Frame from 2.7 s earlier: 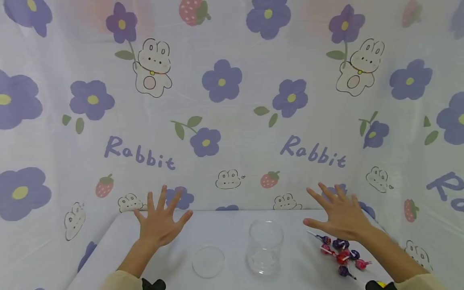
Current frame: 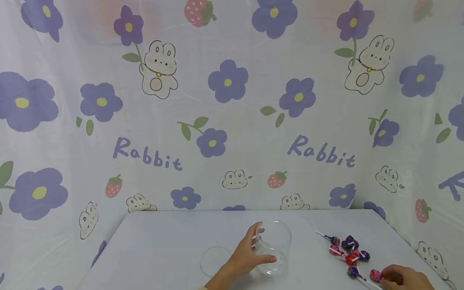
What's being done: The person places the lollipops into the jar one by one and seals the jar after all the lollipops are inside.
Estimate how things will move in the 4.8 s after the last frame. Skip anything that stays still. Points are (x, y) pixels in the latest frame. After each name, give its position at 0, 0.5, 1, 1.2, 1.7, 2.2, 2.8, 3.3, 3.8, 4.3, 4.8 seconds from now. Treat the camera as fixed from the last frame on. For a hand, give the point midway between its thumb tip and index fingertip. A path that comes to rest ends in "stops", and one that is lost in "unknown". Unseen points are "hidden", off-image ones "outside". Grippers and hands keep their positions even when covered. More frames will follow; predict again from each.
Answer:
yellow and red lollipop: hidden hidden hidden (379, 266) (351, 243) (321, 226) (289, 223) (269, 228) (260, 253) stops

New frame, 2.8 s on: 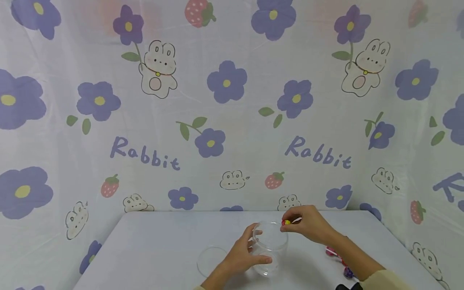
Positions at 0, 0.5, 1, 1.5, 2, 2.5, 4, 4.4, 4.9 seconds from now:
yellow and red lollipop: (286, 223) (267, 228) (257, 253) stops
right hand: (280, 218) (263, 224) (258, 229) (266, 225) (279, 222) (295, 226) (366, 261) (375, 267) unknown

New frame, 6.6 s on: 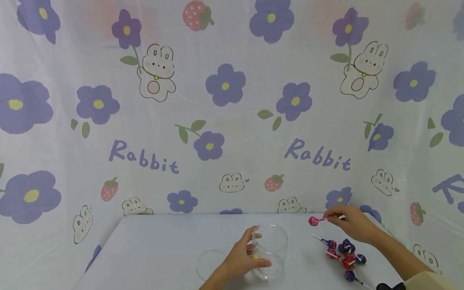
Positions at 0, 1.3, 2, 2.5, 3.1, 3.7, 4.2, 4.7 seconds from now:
pink lollipop: (315, 221) (262, 237) (257, 250) (262, 255) stops
right hand: (320, 213) (270, 221) (261, 232) (265, 229) (274, 224) (292, 223) (312, 227) (332, 238)

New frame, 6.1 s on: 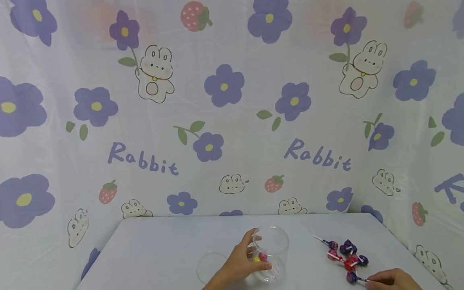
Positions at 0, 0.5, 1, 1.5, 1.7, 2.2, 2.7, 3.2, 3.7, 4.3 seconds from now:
purple lollipop: hidden (354, 271) (343, 254) (317, 231) (309, 227) (286, 223) (269, 233) (262, 247) (267, 259) (272, 274)

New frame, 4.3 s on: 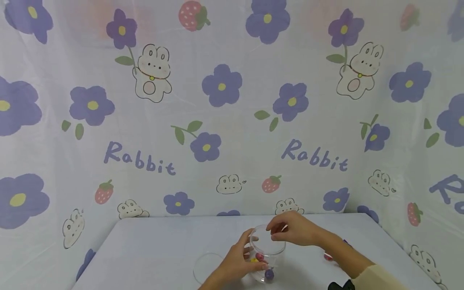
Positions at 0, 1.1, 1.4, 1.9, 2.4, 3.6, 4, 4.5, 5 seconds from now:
dark purple lollipop: (345, 246) (345, 246) (345, 246) (345, 246) (345, 246) (351, 244) (349, 238) (339, 227) (319, 220)
right hand: (269, 226) (310, 228) (325, 231) (344, 239) (347, 250) (363, 239) (363, 232) (354, 222) (334, 215)

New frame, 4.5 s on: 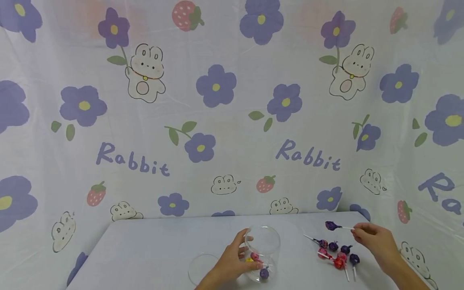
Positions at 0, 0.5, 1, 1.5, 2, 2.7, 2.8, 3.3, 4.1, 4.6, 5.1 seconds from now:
dark purple lollipop: (332, 226) (313, 219) (292, 220) (273, 227) (262, 238) (256, 254) (261, 261) stops
right hand: (347, 220) (327, 213) (310, 211) (292, 214) (279, 220) (267, 227) (265, 226) (273, 222) (295, 225) (315, 222) (337, 220)

